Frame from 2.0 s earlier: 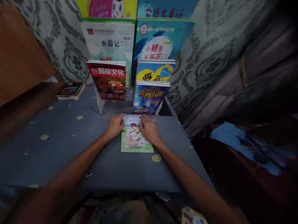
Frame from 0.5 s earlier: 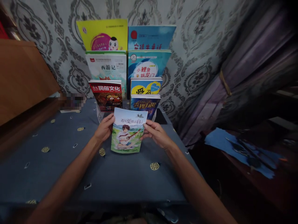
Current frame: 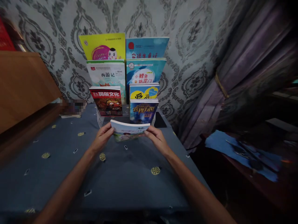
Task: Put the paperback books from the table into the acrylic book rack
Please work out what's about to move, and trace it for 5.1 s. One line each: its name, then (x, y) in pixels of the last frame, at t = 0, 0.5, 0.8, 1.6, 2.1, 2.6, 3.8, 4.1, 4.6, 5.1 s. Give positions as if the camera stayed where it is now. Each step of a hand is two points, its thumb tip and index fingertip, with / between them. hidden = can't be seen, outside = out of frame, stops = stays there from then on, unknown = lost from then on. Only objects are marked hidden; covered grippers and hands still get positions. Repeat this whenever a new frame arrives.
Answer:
green paperback with guitar boy cover: (130, 131) (133, 159) (132, 164) (131, 165) (131, 166) (124, 163) (122, 163) (122, 163) (123, 163) (126, 153)
left hand: (115, 128)/(120, 125) (118, 171)/(127, 166) (114, 179)/(127, 174) (116, 180)/(126, 174) (115, 180)/(125, 175) (106, 169)/(116, 167) (139, 152)/(133, 156) (139, 155)/(134, 156) (117, 186)/(131, 168) (128, 177)/(131, 167)
right hand: (143, 131)/(136, 128) (149, 166)/(139, 160) (147, 175)/(136, 169) (150, 168)/(136, 159) (122, 152)/(119, 145) (139, 145)/(134, 141) (145, 137)/(140, 133) (147, 136)/(141, 132) (141, 146)/(136, 142) (137, 139)/(132, 135)

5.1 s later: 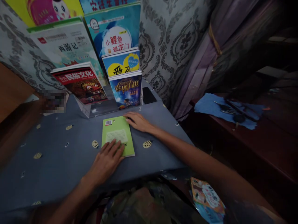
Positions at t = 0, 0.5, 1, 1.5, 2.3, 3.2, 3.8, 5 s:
green paperback with guitar boy cover: (117, 136) (117, 137) (117, 137) (118, 138) (120, 117) (116, 111) stops
left hand: (122, 156)/(125, 147) (122, 155)/(127, 148) (121, 155)/(124, 147) (105, 145)/(118, 143) (101, 113)/(106, 120) (106, 117)/(108, 113) (111, 118)/(109, 112) (112, 119)/(110, 113)
right hand: (126, 120)/(122, 118) (123, 136)/(119, 120) (130, 158)/(121, 129) (130, 158)/(121, 132) (133, 127)/(124, 122) (127, 116)/(125, 112) stops

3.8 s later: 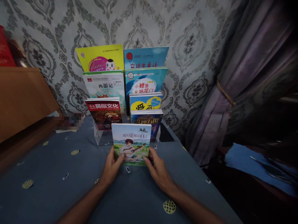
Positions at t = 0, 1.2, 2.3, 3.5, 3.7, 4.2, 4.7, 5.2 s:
green paperback with guitar boy cover: (131, 144) (132, 144) (132, 144) (133, 145) (133, 145) (124, 143) (103, 139) (101, 137)
left hand: (124, 152)/(122, 144) (125, 154)/(122, 144) (125, 154)/(122, 145) (124, 154)/(122, 146) (122, 154)/(121, 148) (112, 151)/(111, 147) (99, 143)/(98, 140) (97, 140)/(96, 138)
right hand: (144, 156)/(141, 147) (144, 156)/(141, 147) (144, 156)/(141, 146) (145, 156)/(142, 152) (146, 156)/(141, 152) (138, 152)/(133, 146) (121, 144)/(115, 139) (120, 138)/(114, 131)

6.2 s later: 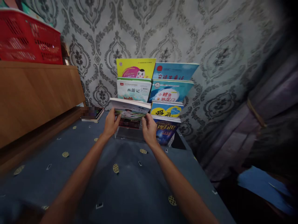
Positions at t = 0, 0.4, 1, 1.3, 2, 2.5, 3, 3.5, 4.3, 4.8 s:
left hand: (121, 114)/(119, 110) (122, 113)/(120, 111) (121, 113)/(117, 104) (122, 108)/(120, 94) (122, 105)/(127, 96) (120, 107)/(126, 96) (121, 109)/(119, 96) (120, 114)/(118, 104) (119, 114)/(119, 104) (115, 112)/(114, 103)
right hand: (143, 117)/(140, 114) (142, 117)/(140, 113) (141, 119)/(142, 109) (140, 120)/(143, 110) (139, 120)/(139, 112) (139, 120)/(139, 112) (139, 121)/(140, 111) stops

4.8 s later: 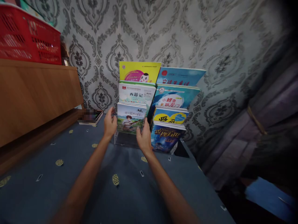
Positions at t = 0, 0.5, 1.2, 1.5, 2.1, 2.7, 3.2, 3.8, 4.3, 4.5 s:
black paperback with colorful cover: (91, 116) (91, 116) (91, 116) (91, 116) (90, 118) (88, 120) (87, 124) (92, 134) (93, 136) (92, 140)
left hand: (115, 117)/(114, 107) (99, 119)/(100, 114) (100, 131)/(103, 130) (99, 130)/(100, 126) (99, 123)/(94, 119) (93, 126)/(92, 122) (90, 129)/(92, 126) (95, 135)/(93, 132) (93, 137)/(87, 135) (91, 142)/(86, 141)
right hand: (138, 128)/(145, 117) (116, 166)/(110, 159) (121, 162)/(117, 154) (119, 164)/(115, 158) (120, 164)/(115, 159) (119, 164)/(114, 159) stops

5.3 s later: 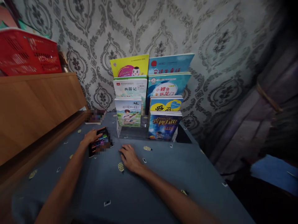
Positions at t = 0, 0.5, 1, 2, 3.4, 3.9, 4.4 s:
black paperback with colorful cover: (99, 144) (100, 149) (106, 158) (144, 169) (162, 174) (161, 172) (161, 171)
right hand: (122, 155)/(118, 152) (131, 162)/(126, 158) (148, 164)/(143, 161) (151, 159)/(146, 157) (158, 159)/(156, 156) (150, 156)/(145, 151) (146, 156)/(142, 149)

